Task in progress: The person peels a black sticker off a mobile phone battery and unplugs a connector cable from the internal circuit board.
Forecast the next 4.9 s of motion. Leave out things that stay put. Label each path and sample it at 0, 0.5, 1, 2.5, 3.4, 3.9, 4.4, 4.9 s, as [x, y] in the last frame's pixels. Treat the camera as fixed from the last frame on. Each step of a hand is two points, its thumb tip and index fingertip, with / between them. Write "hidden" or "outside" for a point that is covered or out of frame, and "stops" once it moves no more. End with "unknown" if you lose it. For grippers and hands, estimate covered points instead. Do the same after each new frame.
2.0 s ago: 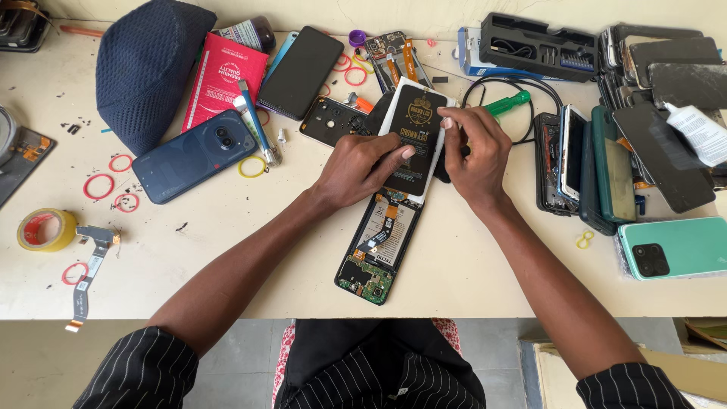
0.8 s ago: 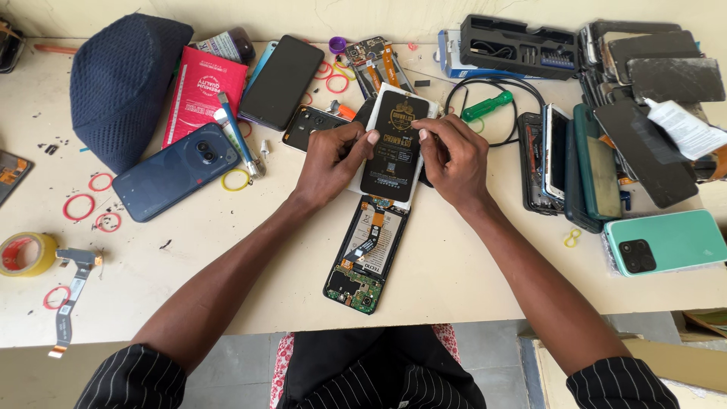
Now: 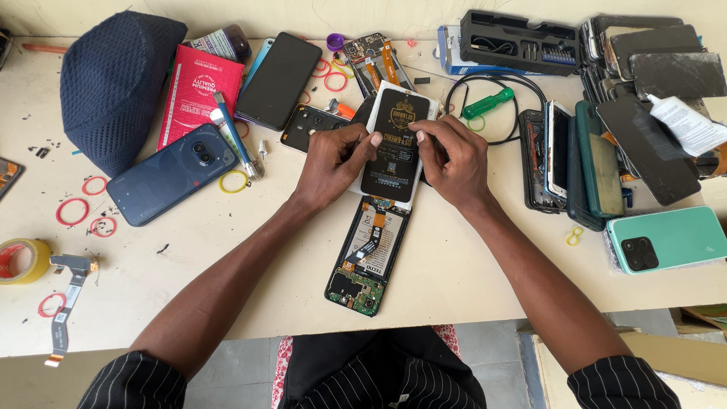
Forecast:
left hand: [379, 137]/[370, 159] [374, 134]/[365, 157] [362, 134]/[358, 115] [363, 140]/[371, 126] stops
right hand: [421, 133]/[414, 126] [423, 133]/[415, 126] [438, 120]/[433, 112] [432, 121]/[429, 112] stops

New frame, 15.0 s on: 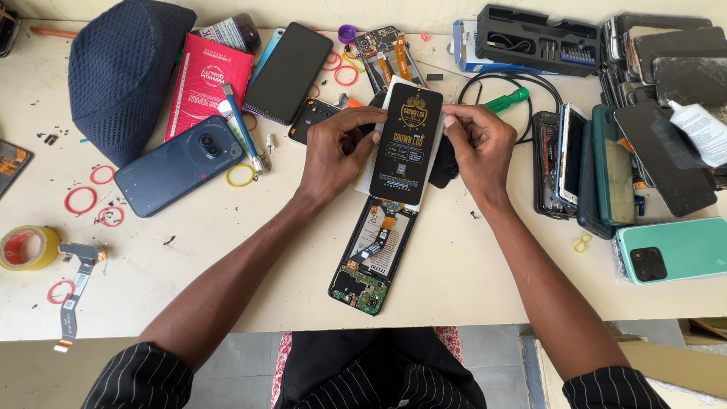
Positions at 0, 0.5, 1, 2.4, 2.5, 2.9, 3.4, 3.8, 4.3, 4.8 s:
right hand: [448, 119]/[445, 108] [447, 120]/[444, 108] [448, 120]/[445, 109] [448, 119]/[444, 109] [448, 120]/[444, 109] [448, 119]/[444, 110] [447, 120]/[444, 110] [446, 121]/[443, 111] [450, 117]/[445, 109] [449, 110]/[449, 139]

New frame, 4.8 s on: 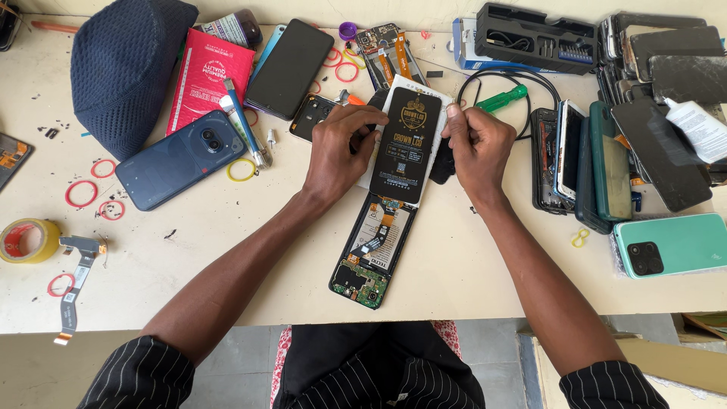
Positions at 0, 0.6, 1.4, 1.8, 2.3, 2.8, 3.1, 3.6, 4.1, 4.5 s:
left hand: [374, 136]/[386, 120] [378, 137]/[387, 122] [375, 136]/[386, 119] [376, 136]/[389, 115] [375, 127]/[377, 122] [380, 127]/[376, 127] [374, 120]/[377, 115] [376, 125]/[358, 136] [359, 130]/[380, 115] [374, 126]/[368, 127]
right hand: [450, 106]/[450, 135] [442, 116]/[441, 99] [441, 118]/[442, 97] [441, 117]/[443, 95] [463, 103]/[456, 109] [456, 108]/[452, 117] [462, 107]/[454, 102] [443, 115]/[457, 130] [472, 111]/[460, 103] [447, 114]/[459, 132]

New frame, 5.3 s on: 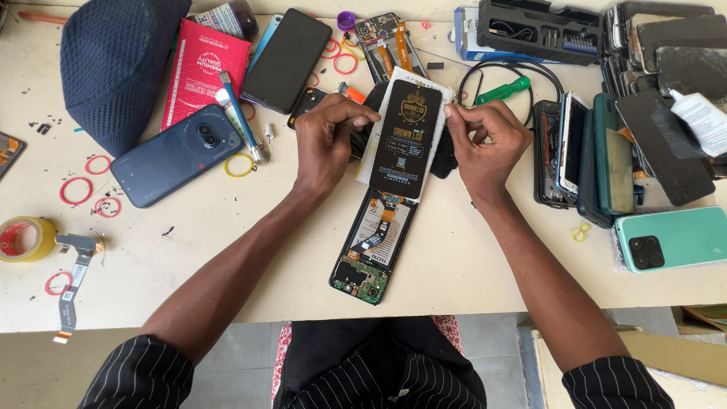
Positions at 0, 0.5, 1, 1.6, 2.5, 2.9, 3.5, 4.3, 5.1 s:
left hand: [355, 122]/[374, 116] [375, 117]/[348, 129] [358, 119]/[371, 116] [379, 122]/[370, 125] [353, 113]/[368, 110] [374, 114]/[355, 129] [329, 126]/[360, 91] [367, 103]/[366, 112] [365, 100]/[367, 102]
right hand: [450, 107]/[455, 113] [474, 99]/[465, 92] [459, 102]/[472, 119] [456, 103]/[458, 99] [458, 103]/[456, 104] [449, 108]/[462, 127] [481, 113]/[468, 91] [470, 95]/[467, 88] [460, 102]/[457, 94]

